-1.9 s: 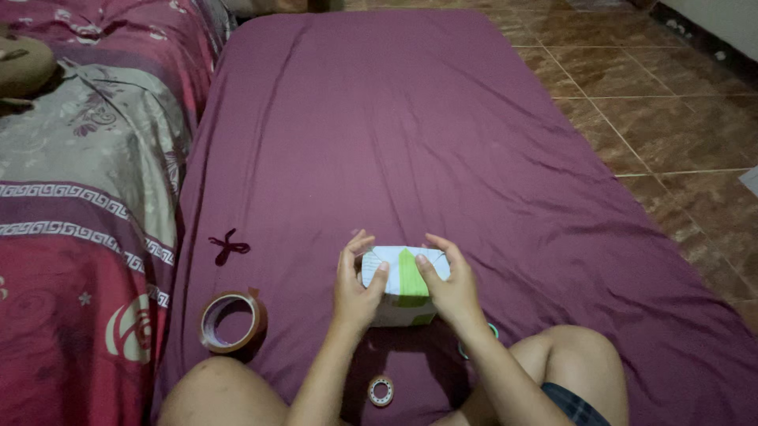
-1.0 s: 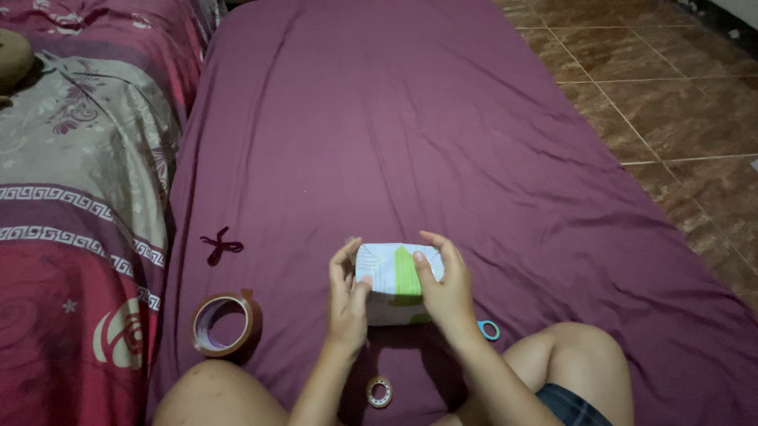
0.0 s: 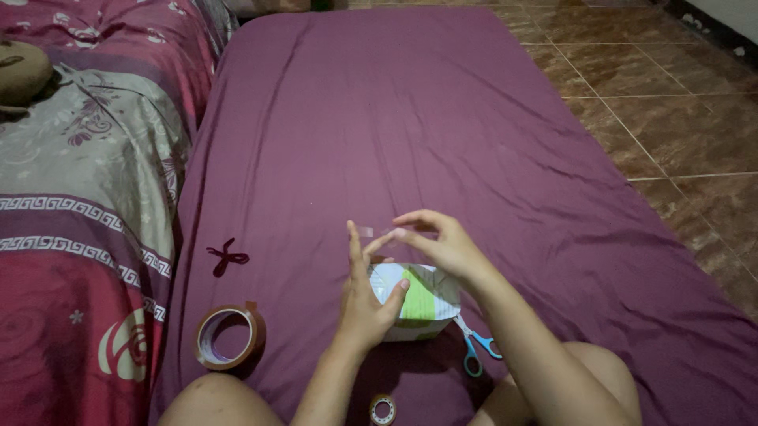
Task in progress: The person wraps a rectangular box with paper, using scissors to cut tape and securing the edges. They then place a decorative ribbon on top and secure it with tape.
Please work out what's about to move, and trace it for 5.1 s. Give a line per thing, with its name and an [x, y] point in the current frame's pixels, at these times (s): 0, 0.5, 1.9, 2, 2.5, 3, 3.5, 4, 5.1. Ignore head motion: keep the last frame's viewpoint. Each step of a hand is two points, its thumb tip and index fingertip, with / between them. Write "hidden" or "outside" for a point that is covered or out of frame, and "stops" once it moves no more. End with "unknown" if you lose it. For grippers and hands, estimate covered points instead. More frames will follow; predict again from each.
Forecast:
piece of clear tape: [366, 232] hidden hidden hidden hidden hidden hidden hidden [443, 248]
left hand: [406, 283]/[346, 223] [408, 277]/[349, 219] [401, 268]/[348, 221] [401, 267]/[346, 222] [403, 270]/[348, 223] [400, 270]/[346, 224] [402, 268]/[349, 222] [402, 269]/[347, 221] [403, 276]/[404, 262]
right hand: [401, 235]/[397, 225] [429, 216]/[427, 212] [415, 260]/[415, 261] [415, 266]/[416, 261] [417, 272]/[420, 237] [409, 264]/[420, 237] [425, 240]/[429, 235] [433, 238]/[423, 241] [460, 260]/[453, 260]

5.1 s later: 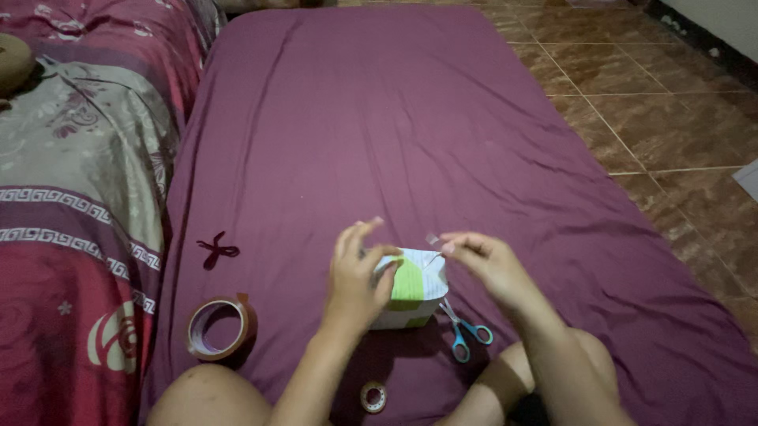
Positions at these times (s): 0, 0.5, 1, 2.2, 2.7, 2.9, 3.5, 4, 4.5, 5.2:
piece of clear tape: [432, 239] [452, 238] hidden hidden hidden hidden hidden hidden hidden hidden
left hand: [393, 267]/[394, 253] [404, 261]/[401, 254] [416, 291]/[413, 277] [418, 293]/[422, 267] [419, 294]/[423, 268] [423, 296]/[425, 270] [411, 286]/[414, 275] [378, 326]/[361, 280] [385, 326]/[364, 273] [368, 403]/[370, 380]
right hand: [449, 251]/[441, 251] [433, 280]/[450, 254] [449, 268]/[442, 272] [434, 273]/[444, 278] [438, 276]/[461, 293] [444, 280]/[474, 290] [466, 267]/[466, 271] [471, 274]/[473, 263] [452, 257]/[450, 239] [459, 341]/[472, 312]

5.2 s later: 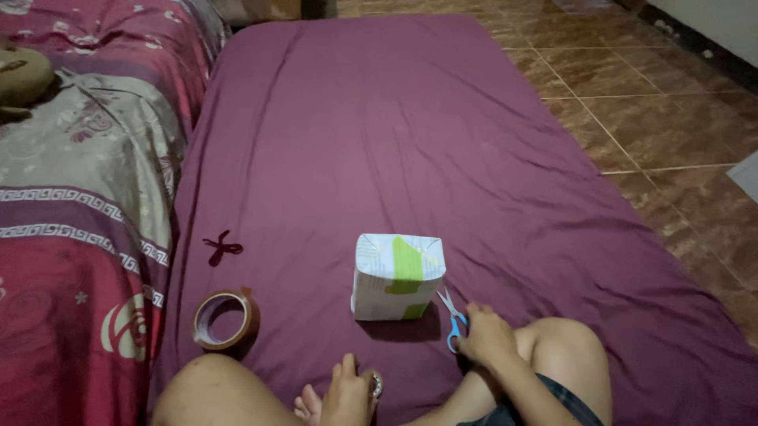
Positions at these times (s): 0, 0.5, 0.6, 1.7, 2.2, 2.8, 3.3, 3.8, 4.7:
blue-handled scissors: [455, 317] [465, 312] [476, 307] [517, 326] [489, 310] [524, 321] [492, 317] [479, 316] [486, 296]
small yellowish tape roll: [373, 385] [414, 383] [419, 383] hidden [433, 386] [424, 375] [417, 361] [425, 366] hidden
left hand: [370, 400]/[371, 377] [413, 411]/[404, 394] [418, 411]/[409, 394] [424, 360]/[405, 379] [453, 401]/[441, 340] [444, 380]/[438, 317] [436, 358]/[432, 305] [444, 361]/[443, 309] [380, 402]/[388, 334]
right hand: [458, 338]/[471, 310] [472, 318]/[478, 305] [480, 309]/[482, 298] [463, 333]/[484, 308] [445, 322]/[456, 288] [497, 363]/[466, 303] [521, 380]/[497, 364] [502, 373]/[478, 363] [486, 319]/[502, 300]

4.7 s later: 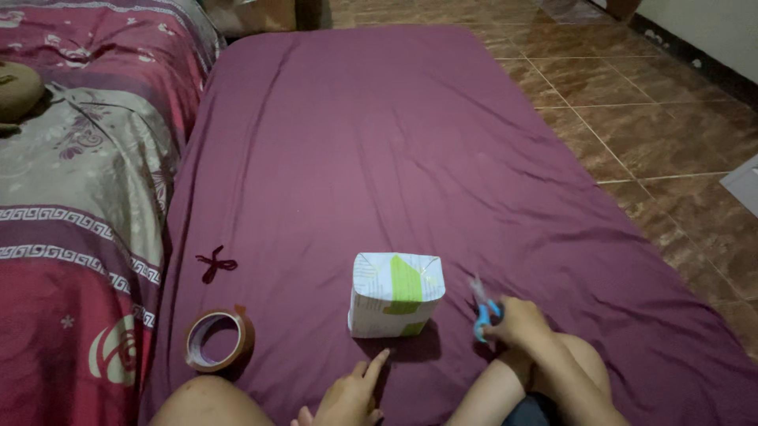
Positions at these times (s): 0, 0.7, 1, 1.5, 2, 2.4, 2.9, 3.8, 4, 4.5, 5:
paper-wrapped box: [396, 293] [396, 293] [396, 293] [396, 293] [394, 292] [394, 298] [393, 298] [388, 299] [396, 301] [398, 358] [387, 280]
small yellowish tape roll: hidden [385, 373] [382, 399] [368, 405] hidden hidden hidden hidden hidden outside [308, 411]
left hand: [377, 418]/[386, 348] [377, 392]/[380, 337] [394, 406]/[396, 356] [370, 380]/[371, 337] [374, 283]/[358, 299] [373, 292]/[359, 312] [373, 287]/[362, 314] [375, 293]/[351, 319] [379, 299]/[354, 322] [373, 419]/[343, 422] [344, 393]/[325, 401]
right hand: [484, 331]/[500, 311] [407, 355]/[402, 332] [399, 361]/[398, 345] [425, 297]/[428, 293] [395, 265]/[397, 260] [399, 275]/[398, 270] [392, 279]/[400, 277] [390, 272]/[416, 247] [425, 255]/[433, 246] [423, 352]/[433, 328] [385, 303]/[391, 299]

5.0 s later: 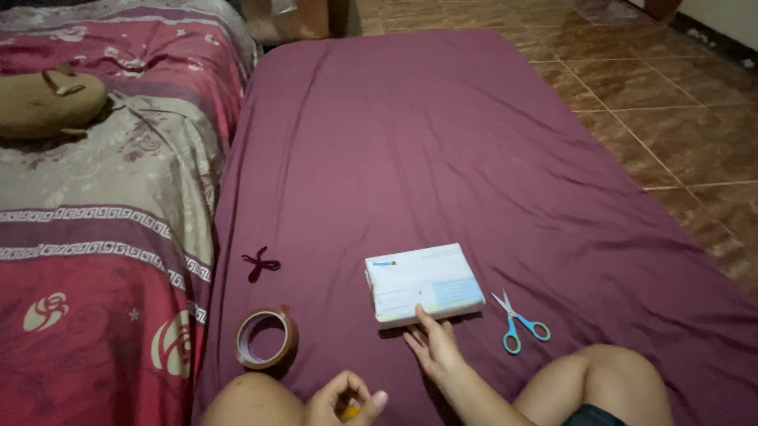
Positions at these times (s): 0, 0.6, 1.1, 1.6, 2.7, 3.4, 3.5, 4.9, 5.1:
small yellowish tape roll: [351, 412] [389, 387] [412, 378] [423, 374] [423, 374] [423, 374] [423, 374] [419, 369] [440, 363]
dark red ribbon bow: [259, 263] [259, 263] [259, 263] [264, 267] [420, 273] stops
left hand: [378, 397]/[360, 403] [391, 366]/[383, 345] [377, 362]/[379, 332] [270, 259]/[252, 265] [395, 299]/[406, 282] [402, 305]/[413, 281] [402, 304]/[412, 280] [426, 386]/[417, 371] [441, 385]/[433, 371]
right hand: [419, 307]/[423, 304] [416, 336]/[415, 325] [421, 379]/[424, 354] [457, 375]/[461, 357] [431, 288]/[432, 289] [426, 293]/[427, 293] [427, 293]/[428, 292] [459, 355]/[458, 347] [463, 358]/[455, 345]

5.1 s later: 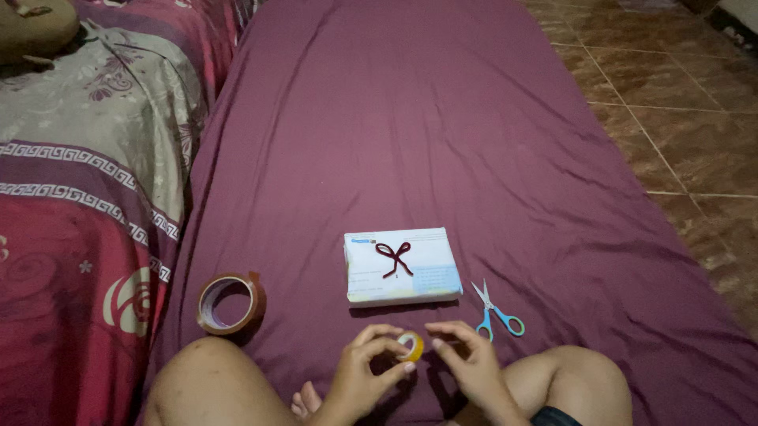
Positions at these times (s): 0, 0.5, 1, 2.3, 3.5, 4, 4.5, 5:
small yellowish tape roll: [410, 347] [426, 356] [433, 360] [451, 385] [445, 384] [451, 376] [450, 375] [461, 365]
left hand: [409, 368]/[403, 353] [419, 385]/[418, 365] [424, 392]/[426, 375] [428, 382]/[430, 358] [422, 374]/[426, 351] [425, 371]/[432, 350] [426, 362]/[432, 341] [450, 368]/[461, 331]
right hand: [435, 343]/[430, 329] [432, 382]/[429, 334] [442, 381]/[453, 343] [457, 396]/[483, 379] [476, 402]/[475, 378] [482, 385]/[485, 370] [481, 378]/[483, 373] [487, 347]/[487, 343]

